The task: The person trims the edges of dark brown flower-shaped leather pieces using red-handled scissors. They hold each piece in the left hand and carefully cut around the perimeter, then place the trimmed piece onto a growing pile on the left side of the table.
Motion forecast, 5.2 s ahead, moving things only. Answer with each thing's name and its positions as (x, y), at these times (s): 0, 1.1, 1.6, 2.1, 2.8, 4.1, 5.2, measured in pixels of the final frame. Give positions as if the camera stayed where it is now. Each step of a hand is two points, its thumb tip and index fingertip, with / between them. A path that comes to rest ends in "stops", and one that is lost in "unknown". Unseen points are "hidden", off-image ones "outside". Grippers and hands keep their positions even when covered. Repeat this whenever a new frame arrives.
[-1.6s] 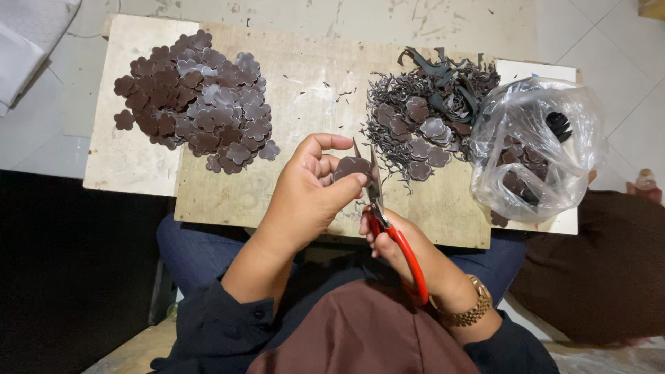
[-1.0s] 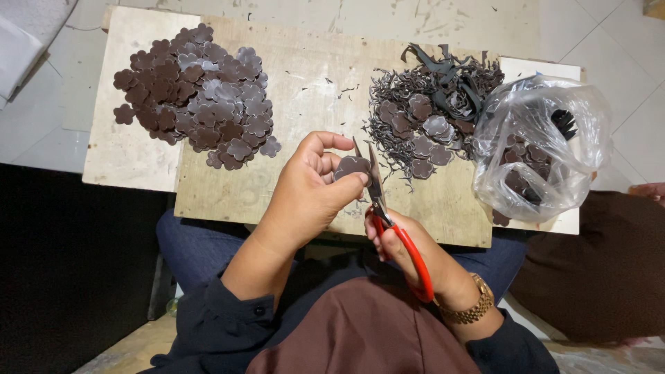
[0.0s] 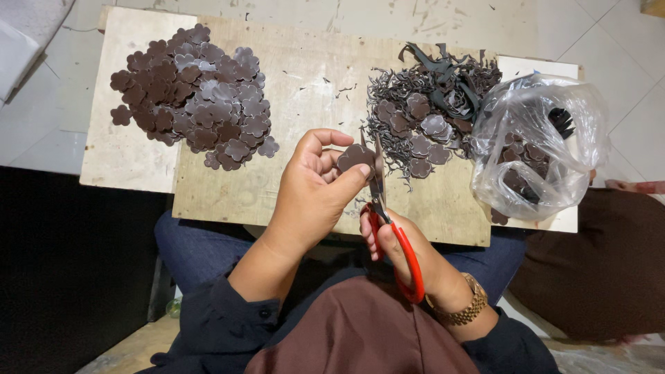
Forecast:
dark brown flower-shaped leather piece: (356, 161) (355, 156) (358, 160) (359, 160) (367, 174) (375, 181) (374, 181)
left hand: (363, 168)/(350, 140) (356, 165)/(337, 136) (360, 170)/(342, 140) (361, 169)/(351, 151) (372, 179)/(369, 176) stops
right hand: (385, 226)/(364, 237) (386, 225)/(376, 242) (386, 229)/(370, 237) (385, 227)/(369, 237) (390, 231)/(358, 219) (393, 222)/(364, 219) (393, 223)/(375, 236)

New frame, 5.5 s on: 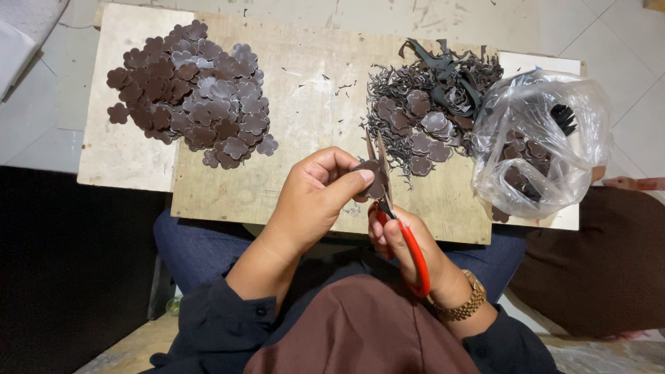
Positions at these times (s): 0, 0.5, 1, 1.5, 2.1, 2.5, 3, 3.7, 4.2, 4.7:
dark brown flower-shaped leather piece: (370, 180) (370, 177) (365, 177) (358, 174) (346, 164) (345, 161) (348, 155) (351, 153) (348, 159) (350, 159)
left hand: (365, 175)/(363, 176) (368, 169)/(370, 172) (362, 168)/(364, 171) (359, 168)/(362, 170) (353, 164)/(354, 164) (353, 164)/(355, 160) (352, 164)/(350, 145) (354, 163)/(348, 145) (354, 167)/(348, 154) (357, 166)/(349, 153)
right hand: (392, 222)/(375, 236) (393, 222)/(369, 229) (390, 224)/(376, 238) (387, 224)/(376, 237) (384, 220)/(377, 240) (368, 224)/(370, 225) (380, 219)/(373, 213) (358, 238)/(366, 207) (395, 233)/(357, 228) (394, 236)/(359, 234)

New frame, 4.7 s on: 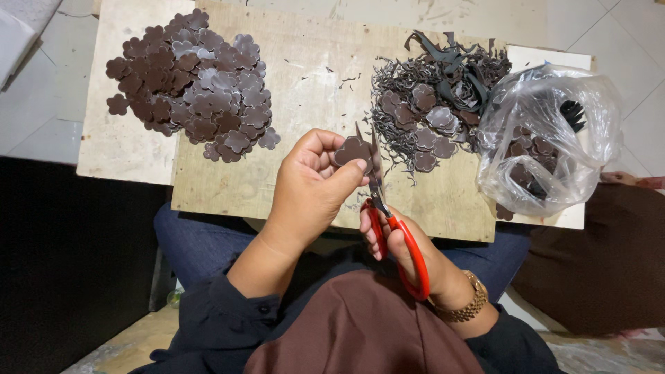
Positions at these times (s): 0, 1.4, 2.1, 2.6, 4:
dark brown flower-shaped leather piece: (353, 154) (357, 153) (358, 155) (359, 155) (367, 168)
left hand: (360, 161)/(352, 148) (359, 161)/(347, 144) (360, 167)/(344, 142) (361, 167)/(347, 146) (370, 175)/(365, 171)
right hand: (398, 233)/(362, 230) (391, 227)/(377, 243) (396, 230)/(374, 238) (391, 227)/(373, 238) (400, 237)/(365, 227)

